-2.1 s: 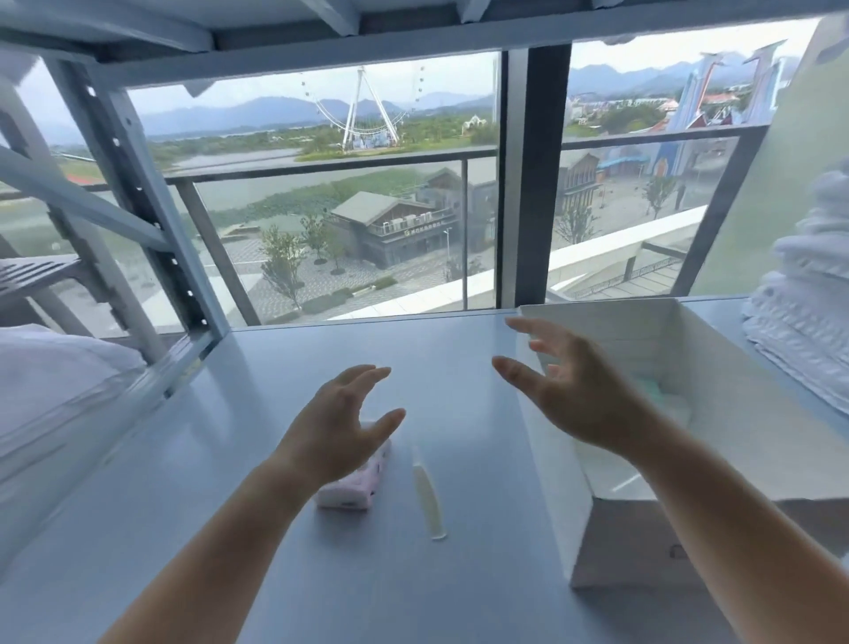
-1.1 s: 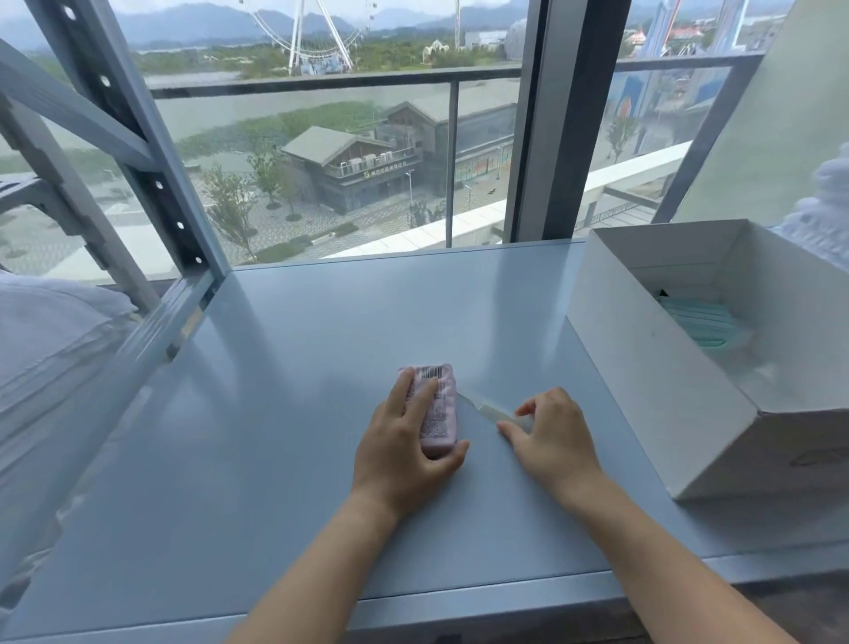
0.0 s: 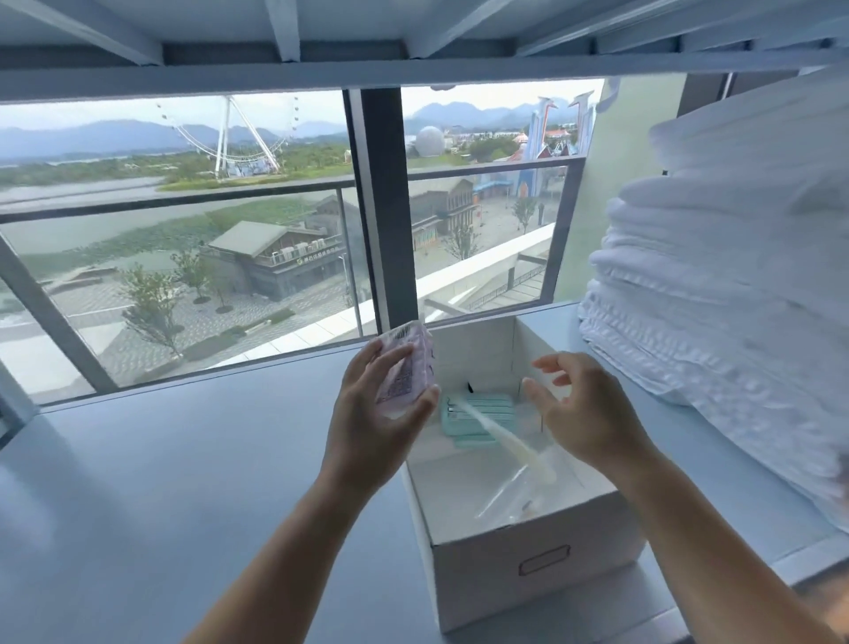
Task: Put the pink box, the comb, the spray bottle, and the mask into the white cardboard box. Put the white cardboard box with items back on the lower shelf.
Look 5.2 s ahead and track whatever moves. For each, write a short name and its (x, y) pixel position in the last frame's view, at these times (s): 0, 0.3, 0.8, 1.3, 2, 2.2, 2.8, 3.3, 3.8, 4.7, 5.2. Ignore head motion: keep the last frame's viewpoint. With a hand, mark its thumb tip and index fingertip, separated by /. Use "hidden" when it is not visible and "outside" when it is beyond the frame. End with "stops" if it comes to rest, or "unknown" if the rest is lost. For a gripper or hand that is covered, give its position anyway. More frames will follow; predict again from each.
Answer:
pink box: (405, 369) (453, 369) (479, 393) (451, 474) (451, 474) (451, 474) (450, 490) (389, 600) hidden hidden hidden
translucent white comb: (511, 441) (514, 460) (514, 460) (514, 460) (514, 460) (514, 460) (517, 472) (489, 538) outside hidden hidden
white cardboard box: (511, 478) (511, 478) (511, 478) (511, 478) (511, 478) (502, 470) (506, 477) (479, 533) outside hidden hidden
left hand: (434, 391)/(418, 345) (488, 390)/(467, 344) (521, 416)/(494, 364) (452, 398)/(438, 362) (433, 447)/(416, 407) (421, 456)/(442, 415) (420, 473)/(430, 411) (346, 606)/(379, 495) unknown
right hand: (527, 378)/(533, 359) (565, 390)/(571, 358) (579, 398)/(572, 361) (576, 398)/(573, 359) (588, 414)/(572, 371) (606, 407)/(578, 390) (594, 413)/(573, 382) (582, 442)/(551, 408) outside unknown

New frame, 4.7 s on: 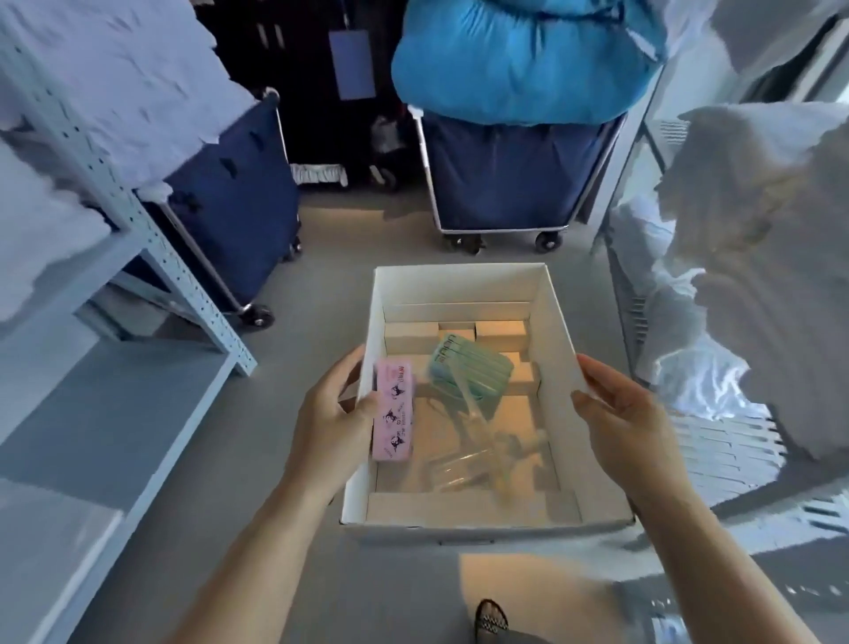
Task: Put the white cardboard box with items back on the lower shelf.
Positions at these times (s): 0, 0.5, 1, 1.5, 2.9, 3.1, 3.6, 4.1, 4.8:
pink box: (393, 410) (202, 336) (88, 285) (109, 282) (158, 397) (159, 399) (160, 391) (164, 392) (141, 391)
translucent white comb: (480, 428) (274, 318) (155, 261) (153, 257) (181, 377) (180, 380) (181, 375) (183, 375) (160, 374)
white cardboard box: (475, 409) (267, 311) (145, 258) (139, 257) (173, 378) (175, 381) (176, 375) (178, 375) (156, 375)
left hand: (371, 390)/(382, 339) (173, 323)/(170, 287) (59, 275)/(50, 247) (93, 285)/(71, 269) (146, 400)/(132, 391) (149, 400)/(134, 394) (172, 388)/(143, 390) (189, 389)/(151, 390) (161, 388)/(133, 393)
right hand: (579, 389)/(564, 346) (324, 267)/(297, 246) (191, 216)/(165, 199) (166, 224)/(143, 214) (183, 352)/(172, 349) (185, 354)/(175, 351) (185, 359)/(179, 356) (204, 366)/(187, 354) (180, 364)/(172, 355)

